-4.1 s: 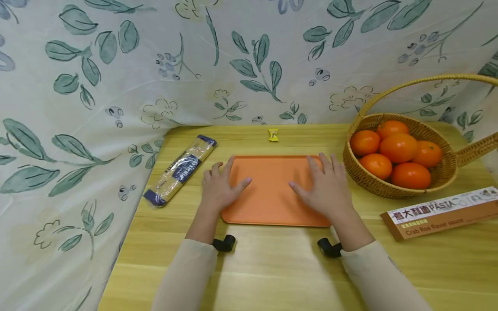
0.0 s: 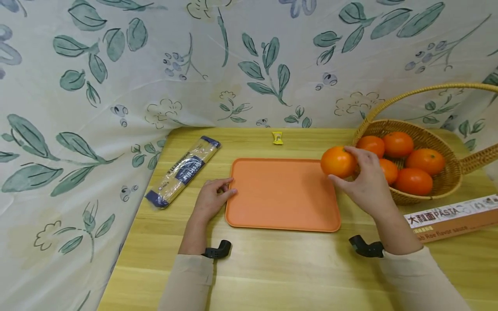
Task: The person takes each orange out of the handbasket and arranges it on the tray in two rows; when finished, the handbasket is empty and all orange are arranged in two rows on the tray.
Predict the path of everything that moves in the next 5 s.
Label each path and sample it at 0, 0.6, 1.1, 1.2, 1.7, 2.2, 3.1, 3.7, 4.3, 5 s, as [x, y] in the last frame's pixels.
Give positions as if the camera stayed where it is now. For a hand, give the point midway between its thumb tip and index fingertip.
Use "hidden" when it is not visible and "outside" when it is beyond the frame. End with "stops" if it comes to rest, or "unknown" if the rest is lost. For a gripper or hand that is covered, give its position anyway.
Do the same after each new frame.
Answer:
orange: [338, 162] [278, 175] [250, 170] [248, 168] [240, 161] stops
right hand: [343, 164] [282, 177] [256, 170] [253, 168] [250, 164] [248, 163] [264, 162] [327, 164] [386, 158] [384, 164]

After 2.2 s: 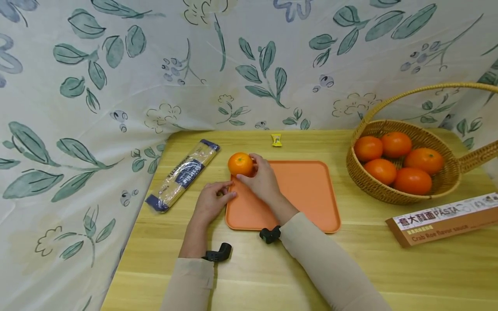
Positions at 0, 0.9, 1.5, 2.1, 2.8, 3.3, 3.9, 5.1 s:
orange: [380, 171] [380, 171] [380, 171] [380, 171] [378, 169] [380, 167] [376, 156] [281, 168]
right hand: [247, 166] [262, 164] [325, 165] [384, 158] [382, 164] [386, 164] [378, 154] [288, 168]

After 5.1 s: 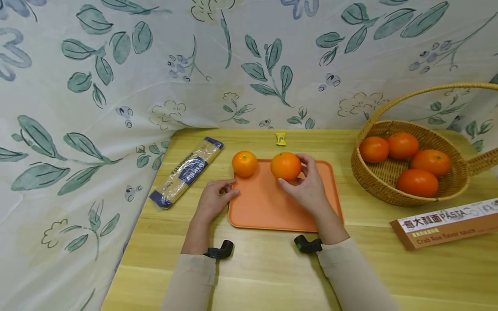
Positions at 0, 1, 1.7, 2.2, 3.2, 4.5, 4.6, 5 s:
orange: [418, 183] [418, 183] [418, 183] [418, 183] [418, 183] [417, 181] [417, 178] [427, 164]
right hand: [292, 167] [288, 167] [288, 162] [302, 167] [398, 169] [414, 182] [417, 177] [427, 163]

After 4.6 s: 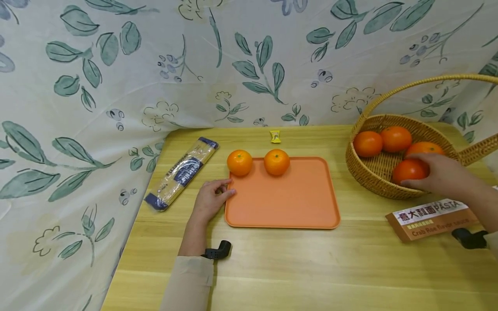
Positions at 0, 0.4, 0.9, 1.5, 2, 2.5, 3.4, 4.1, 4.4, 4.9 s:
orange: [410, 172] [418, 158] [393, 164] [348, 179] [324, 169] [321, 159] stops
right hand: [410, 171] [419, 156] [393, 163] [349, 172] [326, 165] [324, 157] [323, 159] [330, 157] [334, 167] [378, 164]

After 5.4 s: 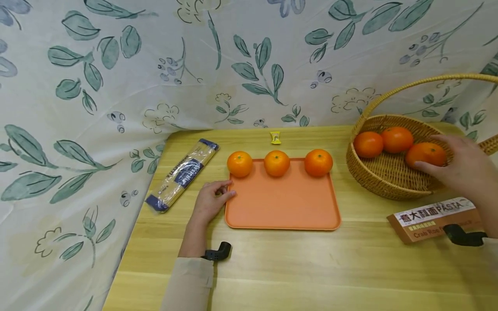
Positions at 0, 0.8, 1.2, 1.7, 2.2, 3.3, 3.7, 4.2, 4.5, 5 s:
orange: [426, 155] [422, 155] [420, 155] [421, 156] [426, 152] [373, 160] [340, 179] [301, 195] [277, 202] [244, 201]
right hand: [433, 147] [427, 147] [425, 151] [428, 154] [432, 147] [375, 161] [342, 181] [303, 195] [279, 202] [244, 202]

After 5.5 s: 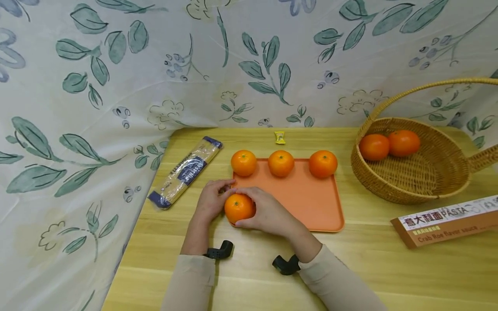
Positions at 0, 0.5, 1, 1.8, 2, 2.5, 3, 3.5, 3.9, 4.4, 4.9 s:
right hand: [238, 208] [237, 209] [249, 197] [296, 197] [315, 190] [376, 155] [408, 140] [412, 138] [409, 137] [408, 136] [416, 134]

